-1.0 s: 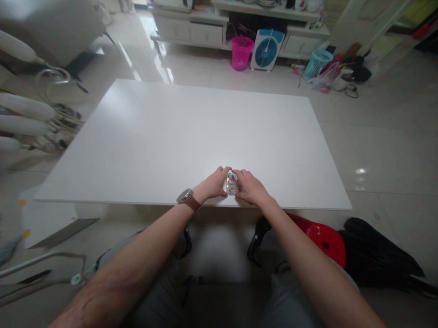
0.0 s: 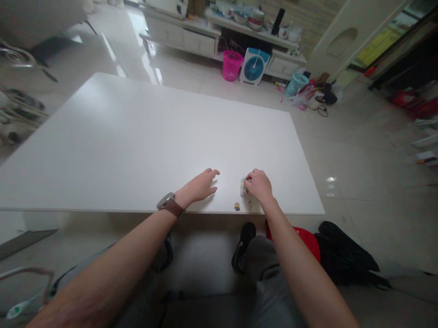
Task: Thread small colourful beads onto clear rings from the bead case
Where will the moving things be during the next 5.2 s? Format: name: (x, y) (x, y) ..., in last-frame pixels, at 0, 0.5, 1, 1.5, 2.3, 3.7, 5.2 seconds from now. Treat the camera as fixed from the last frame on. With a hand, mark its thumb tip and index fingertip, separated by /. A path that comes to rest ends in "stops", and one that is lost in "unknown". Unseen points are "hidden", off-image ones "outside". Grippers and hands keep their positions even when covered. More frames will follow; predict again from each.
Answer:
left hand: (215, 188)/(220, 176) (229, 176)/(230, 177) (214, 183)/(216, 183) (208, 186)/(213, 189) (207, 188)/(214, 188) (210, 191)/(214, 193) (197, 191)/(204, 184)
right hand: (246, 180)/(246, 183) (228, 179)/(225, 181) (252, 175)/(250, 175) (248, 180)/(246, 183) (247, 178)/(246, 182) (239, 181)/(236, 182) (249, 186)/(246, 185)

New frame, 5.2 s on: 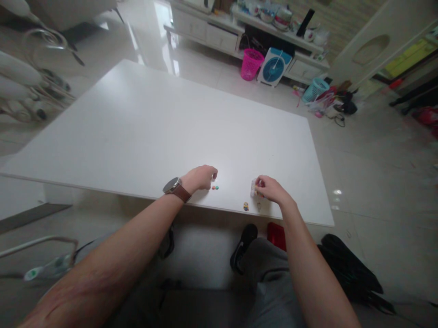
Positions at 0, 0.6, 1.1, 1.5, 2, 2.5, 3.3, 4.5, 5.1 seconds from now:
left hand: (207, 186)/(214, 180) (211, 187)/(214, 181) (214, 187)/(215, 181) (209, 190)/(214, 184) (213, 186)/(220, 187) (215, 187)/(220, 189) (216, 189)/(221, 187) stops
right hand: (259, 188)/(255, 187) (259, 189)/(256, 187) (260, 189)/(256, 187) (260, 187)/(259, 187) (238, 189)/(234, 189) (231, 192)/(228, 192) (239, 184)/(235, 183) (257, 186)/(257, 188) (250, 183)/(250, 185)

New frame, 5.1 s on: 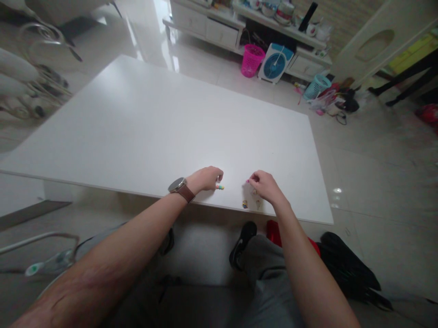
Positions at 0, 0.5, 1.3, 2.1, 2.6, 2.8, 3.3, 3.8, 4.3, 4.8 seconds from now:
clear plastic bead case: (254, 190) (254, 190) (254, 190) (254, 190) (254, 190) (254, 190) (254, 190) (259, 190) (255, 187) (237, 180)
pink bead: (248, 181) (231, 185) hidden (218, 176) (217, 179) (218, 178) (219, 179) (220, 179) hidden hidden
left hand: (213, 186)/(219, 182) (216, 185)/(220, 181) (230, 182)/(232, 185) (213, 179)/(220, 180) (215, 184)/(220, 183) (215, 183)/(221, 183) (215, 182)/(217, 182) (221, 191)/(222, 185) (219, 185)/(221, 188) (212, 176)/(215, 177)
right hand: (250, 180)/(250, 183) (247, 175)/(244, 176) (269, 178)/(264, 176) (259, 186)/(253, 184) (258, 187)/(251, 185) (260, 186)/(251, 184) (272, 181)/(264, 176) (262, 200)/(257, 182) (258, 196)/(254, 179) (239, 187)/(237, 169)

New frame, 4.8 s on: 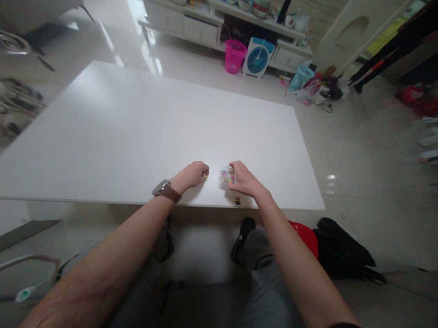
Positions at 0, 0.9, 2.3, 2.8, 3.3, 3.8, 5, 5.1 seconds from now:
clear plastic bead case: (227, 178) (172, 175) (215, 182) stops
left hand: (203, 177)/(206, 178) (177, 175)/(182, 173) (163, 186)/(171, 170) (188, 173)/(191, 173) (190, 177)/(191, 175) (183, 174)/(186, 172) (188, 168)/(189, 169) (187, 168)/(189, 169)
right hand: (230, 184)/(226, 167) (191, 183)/(183, 164) (229, 190)/(226, 171) (248, 185)/(236, 174) (246, 184)/(236, 175) (243, 186)/(236, 177) (239, 180)/(236, 174) (238, 180)/(235, 174)

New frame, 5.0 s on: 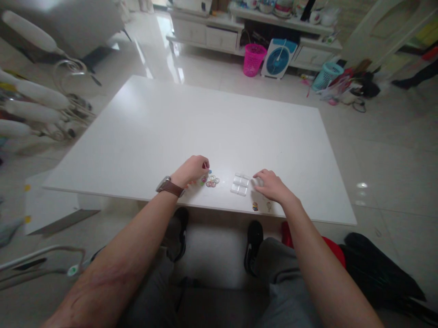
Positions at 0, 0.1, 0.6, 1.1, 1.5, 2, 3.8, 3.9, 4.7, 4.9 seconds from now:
magenta bead: (204, 166) (204, 166) (215, 167) (228, 168) (239, 167) (242, 167) (234, 185) stops
left hand: (207, 171)/(208, 172) (206, 171)/(208, 172) (207, 167)/(209, 170) (230, 168)/(231, 170) (242, 167)/(241, 168) (242, 171)/(239, 167) (191, 180)/(197, 175) unknown
right hand: (257, 186)/(253, 179) (256, 185)/(253, 179) (256, 184)/(253, 179) (246, 174)/(245, 173) (239, 170)/(239, 172) (244, 168)/(243, 172) (245, 179)/(242, 181) (246, 178)/(243, 179) (235, 180)/(233, 181) (240, 182)/(237, 183)

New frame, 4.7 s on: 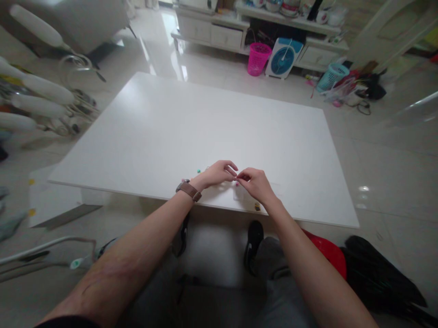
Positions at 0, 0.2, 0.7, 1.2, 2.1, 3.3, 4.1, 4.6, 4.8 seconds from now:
left hand: (235, 180)/(238, 173) (235, 190)/(239, 176) (236, 198)/(238, 183) (236, 198)/(240, 180) (185, 184)/(189, 178) (228, 171)/(231, 170) stops
right hand: (238, 179)/(236, 180) (242, 181)/(240, 182) (240, 184)/(241, 187) (240, 182)/(241, 183) (248, 177)/(247, 179) (242, 181)/(242, 183) (241, 184)/(242, 187) stops

